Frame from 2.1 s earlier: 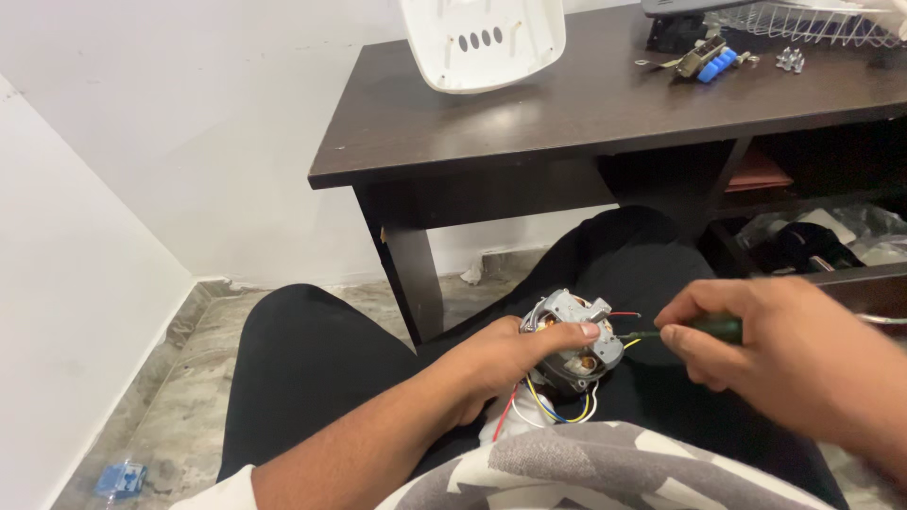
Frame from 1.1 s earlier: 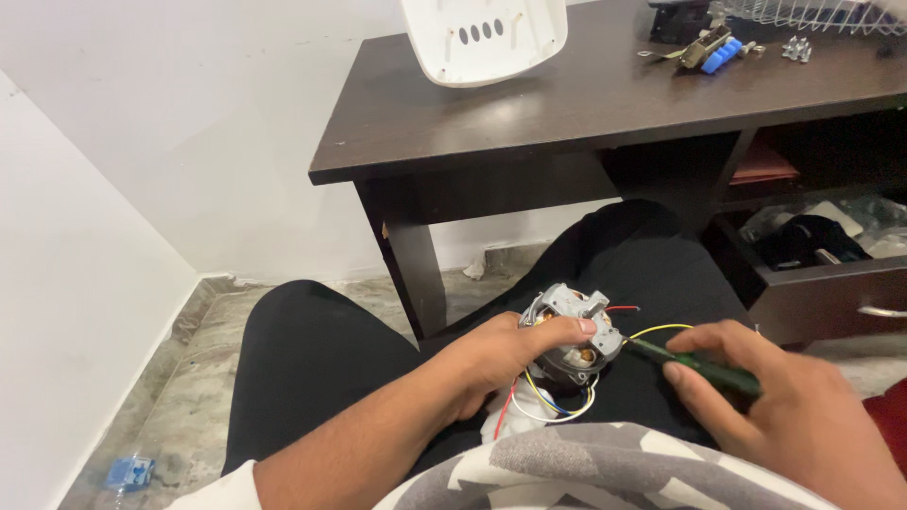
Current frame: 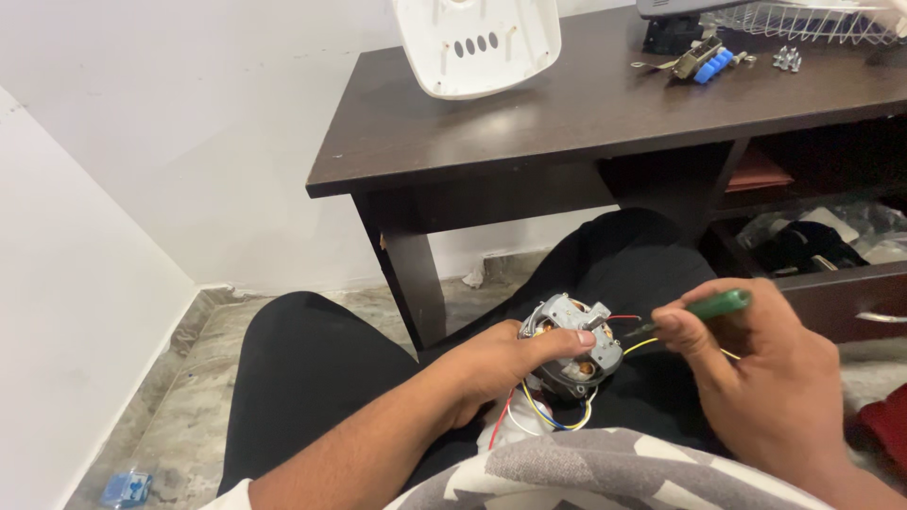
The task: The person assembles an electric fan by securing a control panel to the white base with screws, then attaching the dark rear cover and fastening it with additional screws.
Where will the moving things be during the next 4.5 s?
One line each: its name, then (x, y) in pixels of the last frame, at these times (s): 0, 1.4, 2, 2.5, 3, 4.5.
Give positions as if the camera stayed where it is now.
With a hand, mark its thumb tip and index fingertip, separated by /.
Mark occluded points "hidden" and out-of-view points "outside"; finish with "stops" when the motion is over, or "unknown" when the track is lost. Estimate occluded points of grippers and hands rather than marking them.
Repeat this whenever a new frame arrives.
grey fan motor with wires and white bracket: (570, 347) (572, 352) (564, 334) (489, 246) (483, 247) (457, 225)
green screwdriver: (694, 310) (667, 309) (714, 300) (705, 270) (701, 267) (622, 81)
left hand: (586, 339)/(555, 365) (593, 345)/(573, 377) (566, 315)/(565, 359) (442, 232)/(523, 234) (390, 218)/(539, 230) (367, 205)/(527, 218)
right hand: (664, 314)/(693, 307) (634, 295)/(651, 320) (678, 303)/(684, 280) (689, 297)/(689, 246) (675, 311)/(672, 274) (671, 223)/(672, 187)

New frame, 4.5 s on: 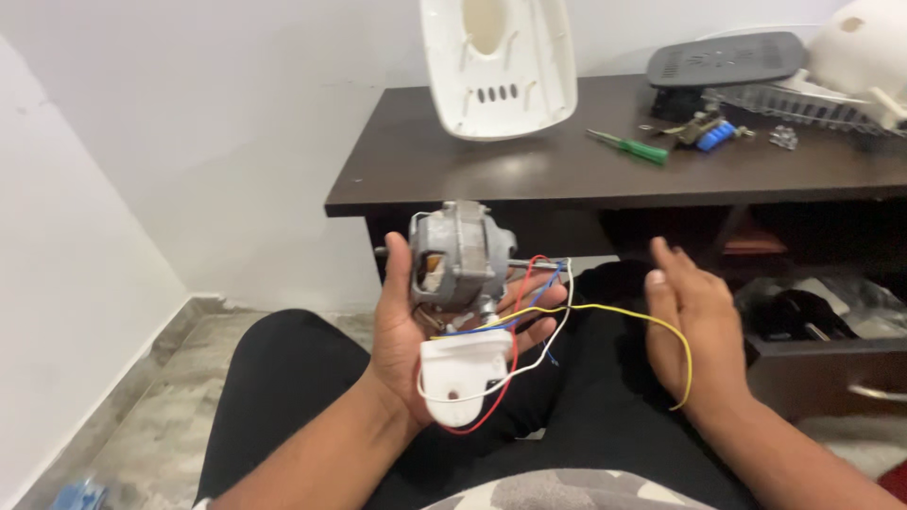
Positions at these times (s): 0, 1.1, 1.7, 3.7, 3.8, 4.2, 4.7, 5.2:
grey fan motor with wires and white bracket: (459, 258) (715, 315) hidden (563, 64) stops
white plastic fan base: (497, 54) (497, 54) (497, 54) (457, 62) (455, 61) (468, 75) (470, 53) (465, 58)
left hand: (379, 234)/(525, 256) (672, 344)/(660, 311) (517, 90)/(512, 60) (422, 128)/(405, 113) (421, 136)/(404, 120) (417, 150)/(396, 136) (412, 130)/(395, 98) (372, 115)/(376, 72)
right hand: (655, 271)/(657, 238) (674, 358)/(681, 334) (889, 122)/(865, 140) unknown

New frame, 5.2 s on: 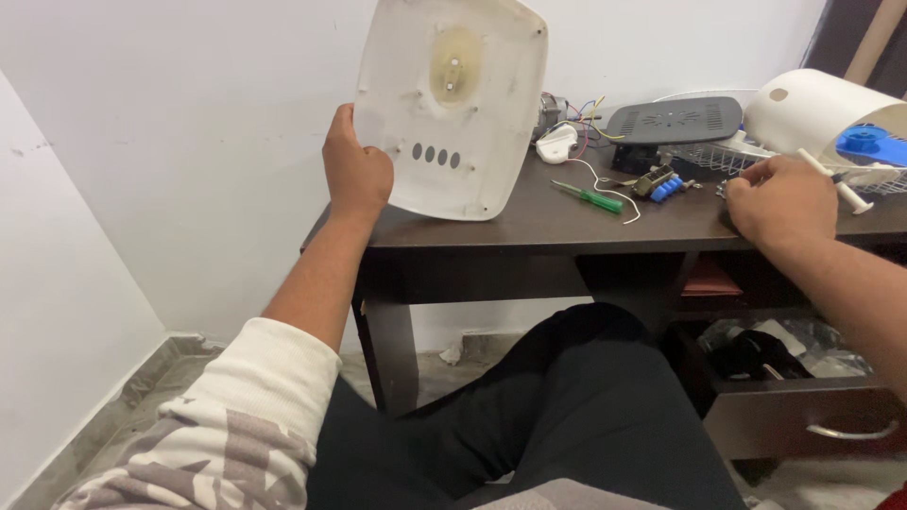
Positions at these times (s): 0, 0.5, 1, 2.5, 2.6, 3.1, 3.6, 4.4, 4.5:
white plastic fan base: (446, 105) (443, 110) (446, 113) (465, 124) (459, 122) (468, 119) (469, 117) (463, 120) (461, 119)
switch panel with blue buttons: (658, 184) (658, 184) (658, 184) (658, 151) (581, 119) (457, 163) (468, 162) (460, 170) (459, 171)
left hand: (362, 152)/(367, 113) (370, 156)/(372, 127) (379, 159)/(386, 144) (403, 149)/(410, 169) (412, 156)/(414, 165) (410, 181)/(416, 154) (432, 158)/(427, 153) (410, 153)/(418, 165) (410, 156)/(417, 165)
right hand: (736, 183)/(748, 182) (739, 182)/(750, 182) (730, 167)/(745, 164) (681, 144)/(666, 169) (617, 131)/(600, 142) (487, 161)/(488, 155) (492, 166)/(488, 156) (488, 178)/(521, 122) (486, 189)/(511, 129)

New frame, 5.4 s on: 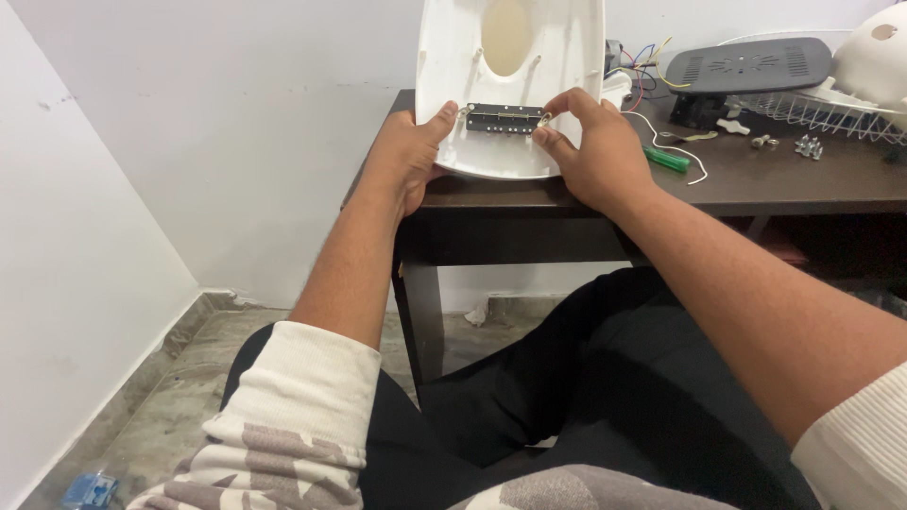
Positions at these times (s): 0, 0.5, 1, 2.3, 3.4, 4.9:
left hand: (453, 103)/(458, 117) (454, 107)/(454, 116) (481, 118)/(461, 122) stops
right hand: (537, 134)/(554, 108) (537, 134)/(541, 104) (536, 132)/(576, 78) (541, 138)/(544, 124) (537, 127)/(560, 121) (800, 153)/(818, 152)

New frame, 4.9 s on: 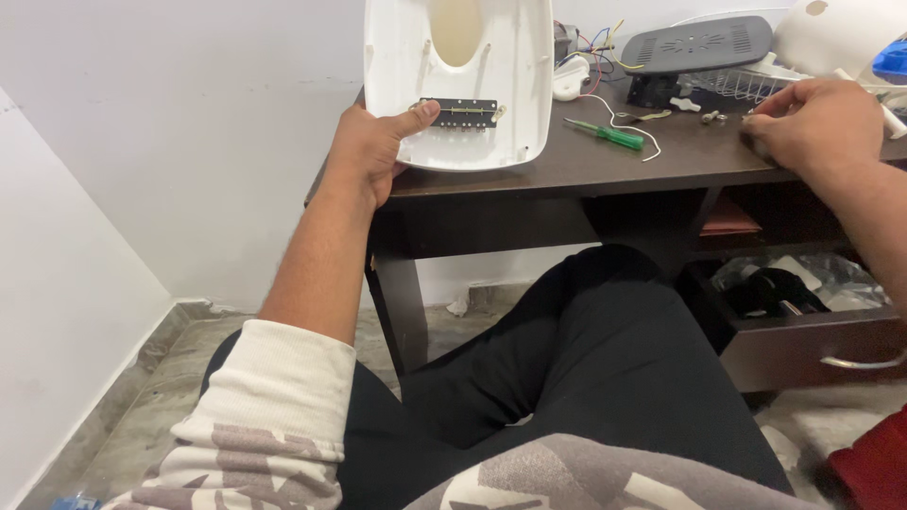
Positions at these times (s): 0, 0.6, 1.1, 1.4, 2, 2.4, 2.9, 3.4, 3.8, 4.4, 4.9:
small metal screw: hidden hidden hidden hidden hidden (782, 100) (584, 74) (504, 92) (497, 103) stops
left hand: (438, 109)/(408, 92) (437, 109)/(413, 94) (435, 105)/(413, 94) (437, 106)/(415, 93) (434, 105)/(420, 100) (434, 105)/(418, 98) (438, 106)/(424, 101) stops
right hand: (750, 126)/(766, 123) (787, 119)/(787, 119) (784, 121)/(800, 97) (771, 127)/(778, 123) (767, 130)/(777, 129) (790, 104)/(800, 110) (593, 78)/(599, 81) (507, 97)/(510, 89) (506, 109)/(508, 104) stops

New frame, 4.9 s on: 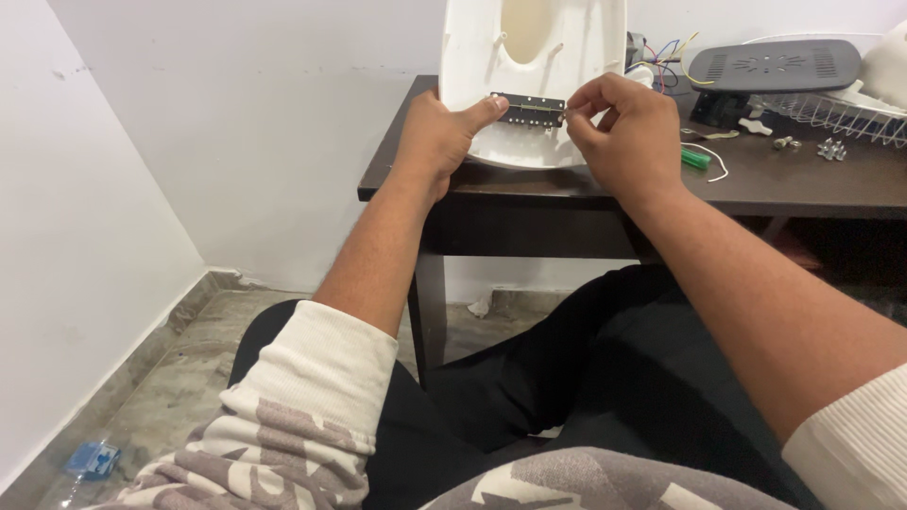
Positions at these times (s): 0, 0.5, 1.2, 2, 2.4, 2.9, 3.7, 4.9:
green screwdriver: (690, 157) (690, 157) (690, 157) (666, 140) (682, 54) (625, 86) (611, 106) (643, 123)
white plastic fan base: (533, 58) (533, 60) (534, 61) (533, 61) (530, 58) (533, 63) (534, 58) (566, 66)
switch panel with blue buttons: (529, 111) (529, 110) (530, 111) (528, 108) (527, 107) (528, 108) (530, 111) (555, 117)
small metal screw: (565, 111) (566, 112) (567, 113) (570, 107) (568, 106) (567, 108) (569, 109) (595, 118)
left hand: (503, 106)/(489, 99) (504, 106)/(491, 100) (505, 106)/(490, 99) (504, 106)/(489, 104) (505, 104)/(484, 110) (505, 104)/(486, 105) (504, 105)/(488, 108) (521, 124)/(511, 111)
right hand: (571, 114)/(578, 112) (566, 108)/(586, 116) (578, 114)/(581, 113) (695, 129)/(700, 130) (680, 53)/(688, 54) (620, 84)/(634, 74) (612, 105)/(639, 95) (640, 110)/(668, 127)

